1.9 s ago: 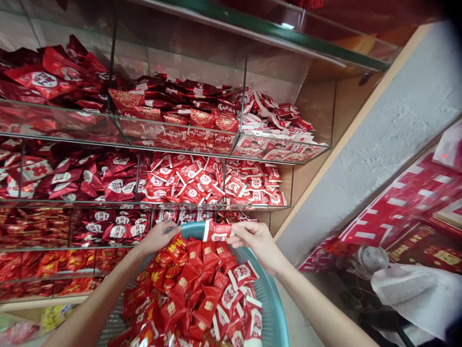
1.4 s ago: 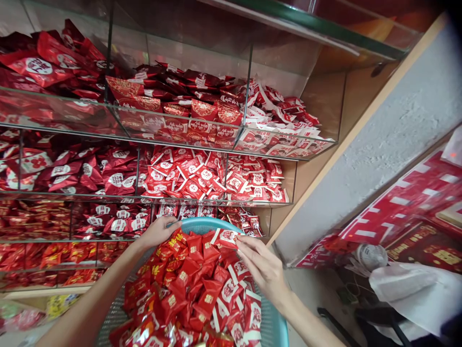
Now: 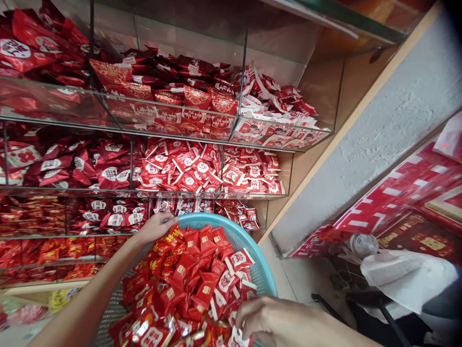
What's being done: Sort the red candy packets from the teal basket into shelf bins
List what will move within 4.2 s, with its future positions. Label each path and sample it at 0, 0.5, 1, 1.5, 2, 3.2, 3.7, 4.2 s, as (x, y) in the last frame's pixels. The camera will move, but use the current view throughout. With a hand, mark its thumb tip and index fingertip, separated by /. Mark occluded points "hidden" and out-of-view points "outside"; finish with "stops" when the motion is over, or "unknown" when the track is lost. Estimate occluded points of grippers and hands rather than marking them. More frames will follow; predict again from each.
teal basket of candy packets: (186, 293) (187, 293) (186, 292) (187, 284) (191, 281) (189, 288) (190, 289) (188, 285)
red and white candy packet: hidden hidden hidden hidden (236, 191) (237, 240) (244, 266) (241, 297)
right hand: (254, 336)/outside outside/(230, 326) (239, 329)/(231, 333) (235, 340)/(239, 343) (243, 189)/(244, 190) (244, 248)/(246, 238) (248, 276)/(238, 254) (252, 310)/(231, 285)

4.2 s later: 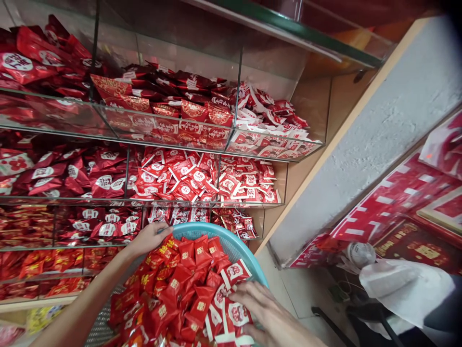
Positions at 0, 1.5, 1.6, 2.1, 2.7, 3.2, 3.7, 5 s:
teal basket of candy packets: (182, 301) (187, 286) (187, 286) (184, 291) (182, 296) (184, 295) (183, 293) (187, 286)
red and white candy packet: hidden (232, 180) (239, 182) (229, 226) (228, 235) (247, 263) (246, 292) (250, 294)
right hand: (249, 328)/(227, 300) (232, 186)/(236, 171) (237, 191)/(244, 175) (236, 226)/(222, 224) (232, 235)/(227, 234) (250, 258)/(252, 238) (247, 285)/(245, 278) (236, 185)/(235, 189)

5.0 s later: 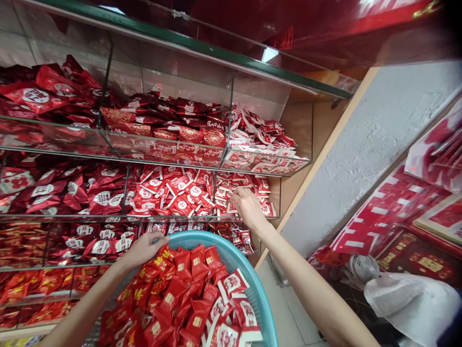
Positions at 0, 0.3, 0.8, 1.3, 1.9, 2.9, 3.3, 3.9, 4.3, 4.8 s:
teal basket of candy packets: (182, 307) (182, 306) (183, 305) (183, 305) (180, 314) (180, 318) (180, 319) (179, 319) (179, 319) (180, 315)
red and white candy packet: hidden hidden (236, 191) (239, 204) (206, 256) (183, 251) (183, 251) (226, 283) (239, 275) (233, 273)
left hand: (171, 237)/(165, 248) (171, 237)/(164, 248) (170, 237)/(163, 248) (171, 237)/(164, 248) (171, 240)/(173, 238) (175, 254)/(171, 257) (174, 254)/(170, 260) (174, 243)/(172, 255) stops
right hand: (233, 199)/(231, 203) (235, 194)/(232, 196) (240, 183)/(238, 187) (248, 211)/(248, 208) (215, 247)/(216, 249) (190, 244)/(196, 244) (191, 244)/(196, 244) (246, 292)/(241, 299) (255, 288)/(251, 292) (247, 289)/(238, 293)

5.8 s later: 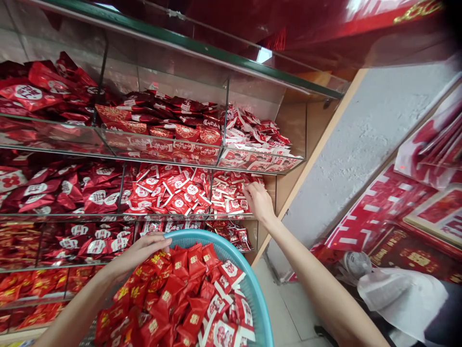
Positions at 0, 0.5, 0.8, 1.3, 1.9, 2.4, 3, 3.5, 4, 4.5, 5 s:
teal basket of candy packets: (179, 307) (178, 309) (177, 312) (177, 313) (175, 315) (174, 318) (175, 318) (176, 313) (177, 306) (178, 303) (173, 317)
red and white candy packet: (247, 191) (256, 202) (217, 234) (184, 254) (193, 249) (243, 288) outside stops
red and white candy packet: hidden hidden hidden hidden hidden hidden hidden hidden hidden (244, 181) (231, 236)
left hand: (172, 240)/(169, 255) (173, 240)/(169, 255) (173, 239)/(169, 255) (174, 251)/(172, 257) (174, 251)/(169, 258) (175, 249)/(169, 258) stops
right hand: (245, 190)/(244, 194) (258, 195)/(256, 198) (225, 221)/(228, 227) (187, 237)/(193, 242) (197, 235)/(201, 241) (245, 267)/(247, 276) (237, 335)/(239, 343) (240, 338)/(244, 341) (245, 199)/(245, 200) (243, 182)/(241, 182) (240, 230)/(243, 239)

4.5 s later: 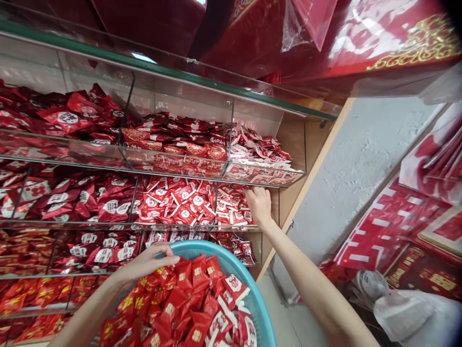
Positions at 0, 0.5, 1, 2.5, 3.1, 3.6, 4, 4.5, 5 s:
teal basket of candy packets: (182, 316) (177, 330) (177, 331) (182, 319) (182, 317) (175, 331) stops
red and white candy packet: (248, 193) (235, 247) (233, 299) (217, 309) stops
red and white candy packet: hidden hidden hidden hidden (242, 199) (208, 247) (189, 269) (188, 273) (179, 277)
right hand: (246, 194)/(244, 194) (244, 242)/(247, 251) (235, 284)/(243, 293) (238, 203)/(237, 202) (241, 195)/(236, 194) (219, 246)/(220, 251) (195, 279)/(203, 279) (192, 281)/(201, 282) (194, 285)/(188, 291)

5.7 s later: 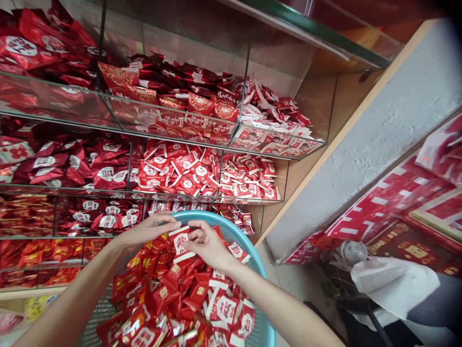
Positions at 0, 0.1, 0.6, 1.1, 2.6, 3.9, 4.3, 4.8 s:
teal basket of candy packets: (178, 291) (177, 289) (177, 288) (179, 288) (183, 281) (186, 271) (187, 276) (185, 281)
red and white candy packet: (183, 244) (202, 235) (253, 278) (249, 282) stops
red and white candy packet: hidden hidden hidden hidden hidden (268, 172) (234, 216) (219, 243)
right hand: (183, 244)/(189, 225) (205, 237)/(206, 217) (257, 272)/(254, 253) (254, 278)/(246, 272) (249, 293)/(246, 268) (272, 172)/(270, 175) (246, 207)/(247, 217) (222, 229)/(229, 232)

